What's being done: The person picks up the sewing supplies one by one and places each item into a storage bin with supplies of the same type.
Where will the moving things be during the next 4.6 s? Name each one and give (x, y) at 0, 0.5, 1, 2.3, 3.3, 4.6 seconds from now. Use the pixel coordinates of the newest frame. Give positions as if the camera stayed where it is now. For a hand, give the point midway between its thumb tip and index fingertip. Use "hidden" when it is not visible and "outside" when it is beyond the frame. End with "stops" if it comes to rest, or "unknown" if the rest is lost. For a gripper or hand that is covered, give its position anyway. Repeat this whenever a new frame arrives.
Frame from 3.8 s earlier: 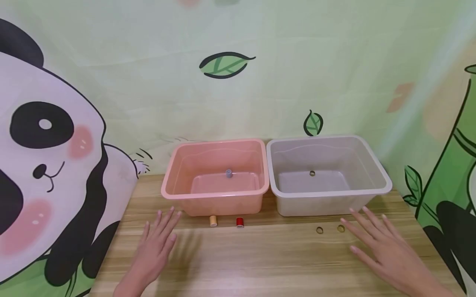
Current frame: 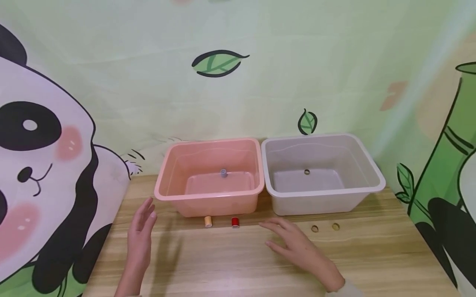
left hand: (157, 200) (157, 198) (157, 194) (157, 184) (159, 180) (162, 181)
right hand: (258, 226) (254, 225) (250, 224) (240, 223) (236, 220) (235, 215)

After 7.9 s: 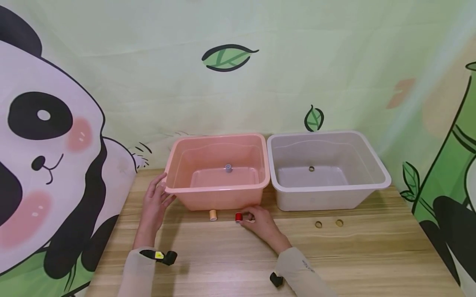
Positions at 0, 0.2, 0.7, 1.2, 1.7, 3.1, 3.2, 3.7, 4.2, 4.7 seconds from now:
red thread spool: (239, 217) (239, 218) (239, 218) (240, 219) (240, 217) (239, 216) (239, 216) (238, 216) (234, 215) (239, 207)

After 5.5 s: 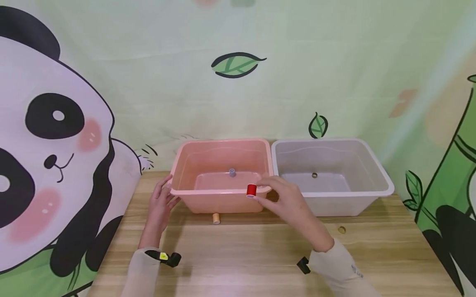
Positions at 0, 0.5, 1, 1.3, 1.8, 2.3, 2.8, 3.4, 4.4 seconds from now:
red thread spool: (251, 191) (253, 178) (254, 170) (253, 167) (254, 164) (252, 159) (253, 154) (252, 146) (250, 142)
right hand: (251, 189) (252, 177) (253, 170) (252, 168) (253, 165) (251, 161) (252, 155) (250, 148) (248, 143)

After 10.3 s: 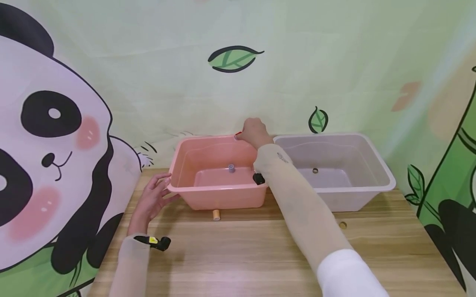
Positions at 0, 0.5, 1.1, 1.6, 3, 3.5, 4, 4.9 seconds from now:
red thread spool: (238, 134) (237, 137) (238, 172) stops
right hand: (237, 140) (236, 141) (237, 139) (237, 136) (240, 146) (236, 150) (237, 158) (231, 194)

